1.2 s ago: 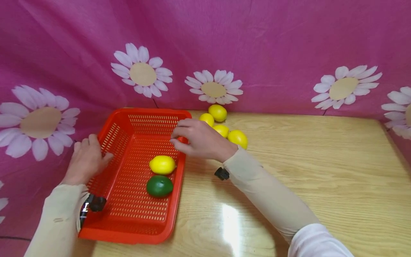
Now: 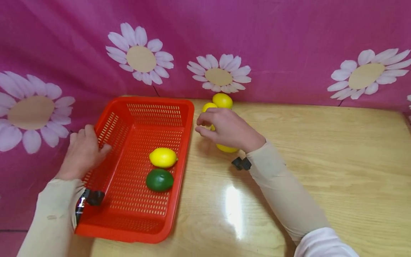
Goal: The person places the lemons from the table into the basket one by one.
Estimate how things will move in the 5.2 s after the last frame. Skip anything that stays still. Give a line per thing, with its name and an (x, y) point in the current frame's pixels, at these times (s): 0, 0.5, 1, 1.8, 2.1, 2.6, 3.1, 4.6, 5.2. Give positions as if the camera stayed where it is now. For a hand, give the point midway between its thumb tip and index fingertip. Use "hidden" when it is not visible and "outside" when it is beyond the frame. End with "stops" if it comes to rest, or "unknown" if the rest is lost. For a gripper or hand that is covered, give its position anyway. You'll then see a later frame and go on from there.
yellow lemon: (227, 145) (227, 145) (227, 145) (226, 144) (223, 148) (220, 151) (220, 151) (218, 147) (217, 141)
right hand: (200, 131) (204, 135) (211, 136) (218, 141) (215, 150) (213, 156) (212, 159) (211, 152) (209, 142)

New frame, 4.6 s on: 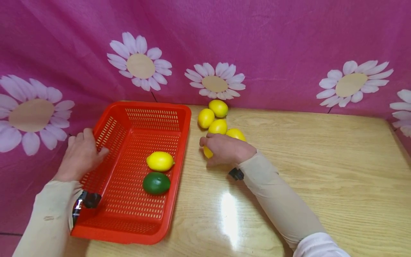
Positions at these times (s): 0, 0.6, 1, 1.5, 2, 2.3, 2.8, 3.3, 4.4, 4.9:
yellow lemon: (214, 150) (213, 144) (213, 142) (210, 139) (208, 136) (199, 134) (179, 132) (165, 129) (159, 140) (161, 145)
right hand: (207, 155) (205, 146) (205, 143) (203, 141) (199, 138) (191, 137) (172, 135) (158, 133) (151, 142) (154, 149)

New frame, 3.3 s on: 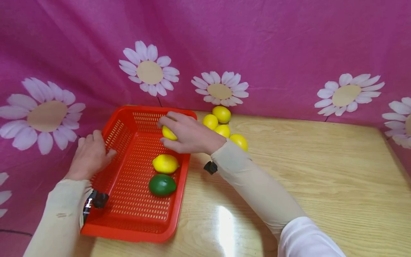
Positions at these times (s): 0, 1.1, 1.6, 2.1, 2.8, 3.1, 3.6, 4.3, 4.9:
yellow lemon: (172, 132) (165, 143) (166, 148) (171, 154) (168, 150) (165, 146) stops
right hand: (166, 135) (157, 145) (159, 151) (161, 156) (160, 150) (163, 148) (180, 138) (204, 134) (215, 134)

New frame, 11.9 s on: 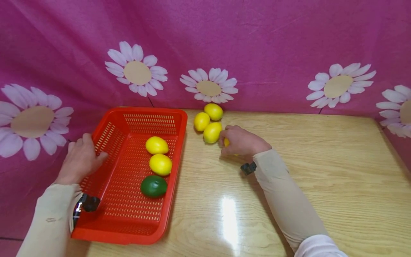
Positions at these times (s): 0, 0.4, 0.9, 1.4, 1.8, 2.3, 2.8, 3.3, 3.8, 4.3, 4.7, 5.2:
yellow lemon: (232, 142) (232, 142) (229, 141) (227, 141) (226, 141) (224, 141) (221, 142) (216, 145) (213, 147) (208, 149) (199, 150) (186, 152)
right hand: (225, 151) (224, 149) (222, 148) (219, 148) (217, 148) (216, 148) (213, 148) (209, 150) (206, 153) (200, 155) (191, 156) (179, 158)

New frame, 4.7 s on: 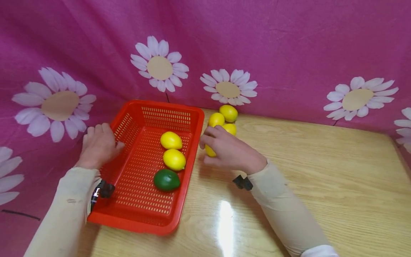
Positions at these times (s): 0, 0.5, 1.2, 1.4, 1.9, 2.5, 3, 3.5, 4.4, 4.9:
yellow lemon: (215, 148) (203, 149) (179, 154) (172, 157) (168, 162) (167, 164) (168, 167) (167, 167) (160, 177) (162, 178)
green lime: (166, 180) (166, 180) (166, 180) (166, 180) (166, 180) (166, 180) (166, 180) (162, 186) (145, 200) (145, 194)
right hand: (206, 154) (195, 154) (172, 159) (166, 162) (162, 168) (162, 172) (163, 176) (162, 174) (161, 170) (165, 160)

